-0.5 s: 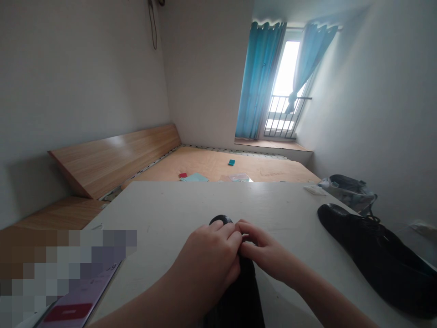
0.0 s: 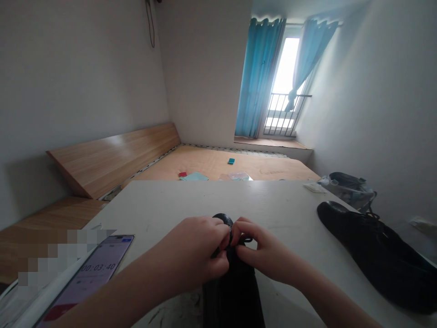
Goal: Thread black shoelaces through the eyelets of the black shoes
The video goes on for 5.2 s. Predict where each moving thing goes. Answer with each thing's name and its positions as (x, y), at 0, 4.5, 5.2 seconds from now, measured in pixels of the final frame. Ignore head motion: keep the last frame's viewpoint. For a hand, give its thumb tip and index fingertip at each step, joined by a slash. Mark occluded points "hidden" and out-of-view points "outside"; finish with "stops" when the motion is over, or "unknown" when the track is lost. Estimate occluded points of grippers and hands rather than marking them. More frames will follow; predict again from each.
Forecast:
black leather shoe: (232, 278) (225, 230) (226, 224)
black shoelace: (239, 241) (233, 221) (238, 193)
left hand: (220, 253)/(219, 254) (226, 260)/(226, 233) (221, 254)/(228, 236)
right hand: (242, 252)/(237, 249) (241, 243)/(244, 238) (247, 169)/(253, 188)

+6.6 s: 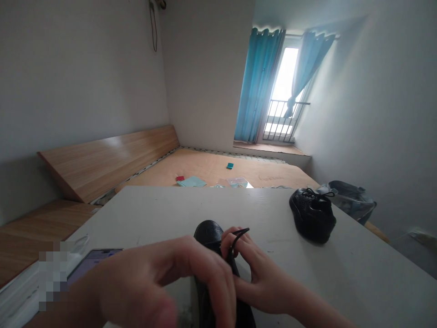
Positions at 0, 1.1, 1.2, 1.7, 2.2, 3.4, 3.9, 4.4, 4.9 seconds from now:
black leather shoe: (224, 264) (218, 280) (218, 280) (222, 282) (218, 277) (218, 277) (226, 277) stops
black shoelace: (236, 239) (225, 269) (256, 260) (223, 254) (220, 245) (228, 246) (230, 245) (226, 237) (242, 229)
left hand: (246, 290)/(219, 325) (201, 263)/(213, 275) (194, 244)/(198, 268) (214, 257)/(212, 269) (213, 206)/(196, 240) (223, 272)/(233, 285) (228, 241)/(218, 261) (220, 217)/(196, 248) (214, 212)/(205, 243)
right hand: (232, 280)/(224, 264) (246, 269)/(246, 283) (258, 254)/(273, 270) (231, 255)/(228, 253) (227, 240)/(236, 257) (241, 248)/(241, 261) (234, 244)/(233, 249) (229, 237)/(233, 252) (249, 224)/(250, 238)

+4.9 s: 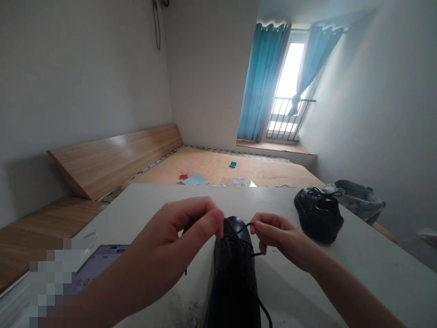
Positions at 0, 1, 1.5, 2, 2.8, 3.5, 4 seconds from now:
black shoelace: (249, 228) (264, 222) (279, 236) (245, 244) (251, 229) (266, 200) (262, 245)
left hand: (222, 210)/(213, 241) (227, 224)/(234, 244) (270, 302)/outside (240, 273)/(247, 281) (228, 236)/(230, 239) (217, 212)/(211, 232) (226, 219)/(214, 240)
right hand: (255, 222)/(256, 237) (270, 218)/(269, 227) (285, 214)/(282, 226) (247, 250)/(252, 267) (256, 230)/(259, 234) (283, 196)/(281, 208) (266, 245)/(277, 259)

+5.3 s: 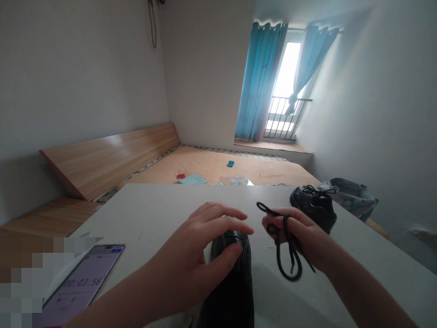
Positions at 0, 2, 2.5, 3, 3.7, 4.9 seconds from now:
black leather shoe: (234, 282) (228, 252) (228, 252) (227, 249) (228, 287) (208, 299)
black shoelace: (287, 241) (282, 258) stops
black insole: hidden hidden hidden hidden (234, 213) (231, 274)
left hand: (236, 251)/(254, 238) (208, 260)/(222, 246) (208, 259)/(221, 246) (208, 258)/(220, 245) (216, 267)/(233, 250) (214, 261)/(214, 256)

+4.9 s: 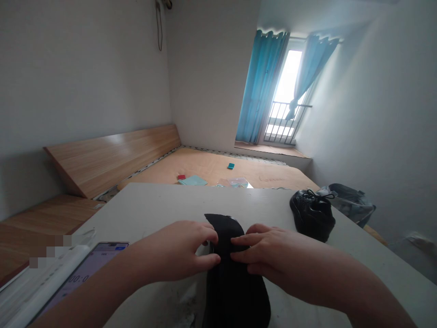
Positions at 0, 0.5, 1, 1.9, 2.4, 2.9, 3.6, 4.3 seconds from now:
black leather shoe: (213, 296) hidden hidden (207, 261) (203, 267) hidden (203, 309) (214, 304)
black shoelace: (284, 258) (284, 258) (284, 258) (274, 254) (288, 249) (228, 228) (218, 268) (215, 259)
black insole: (236, 272) (232, 272) (232, 267) (237, 270) (236, 273) (236, 283) (235, 284) (231, 250)
left hand: (220, 259)/(219, 255) (218, 259)/(220, 257) (223, 254)/(215, 251) (224, 274)/(221, 259) (224, 276)/(220, 260) (225, 276)/(222, 257) (219, 283)/(222, 256) (219, 231)/(214, 233)
right hand: (255, 265)/(229, 267) (254, 265)/(226, 261) (255, 308)/(231, 309) (284, 288)/(273, 236) (290, 234)/(283, 234) (239, 191)/(223, 202) (239, 277)/(227, 287) (233, 298)/(228, 307)

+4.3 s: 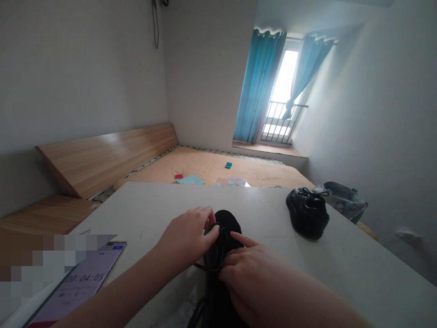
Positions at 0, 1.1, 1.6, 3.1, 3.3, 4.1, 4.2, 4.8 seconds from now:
black leather shoe: (213, 292) (209, 290) (214, 242) (146, 187) stops
black leather shoe: (307, 213) (307, 213) (307, 213) (310, 213) (301, 219) (225, 261) (227, 262) (230, 252)
black insole: (229, 246) (235, 269) (238, 224) (151, 170) stops
left hand: (217, 229)/(212, 231) (211, 248)/(217, 252) (227, 324)/(255, 279) outside/(252, 308) (208, 271)/(227, 244) (219, 245)/(216, 251) (219, 240)/(216, 251) (224, 212)/(221, 241)

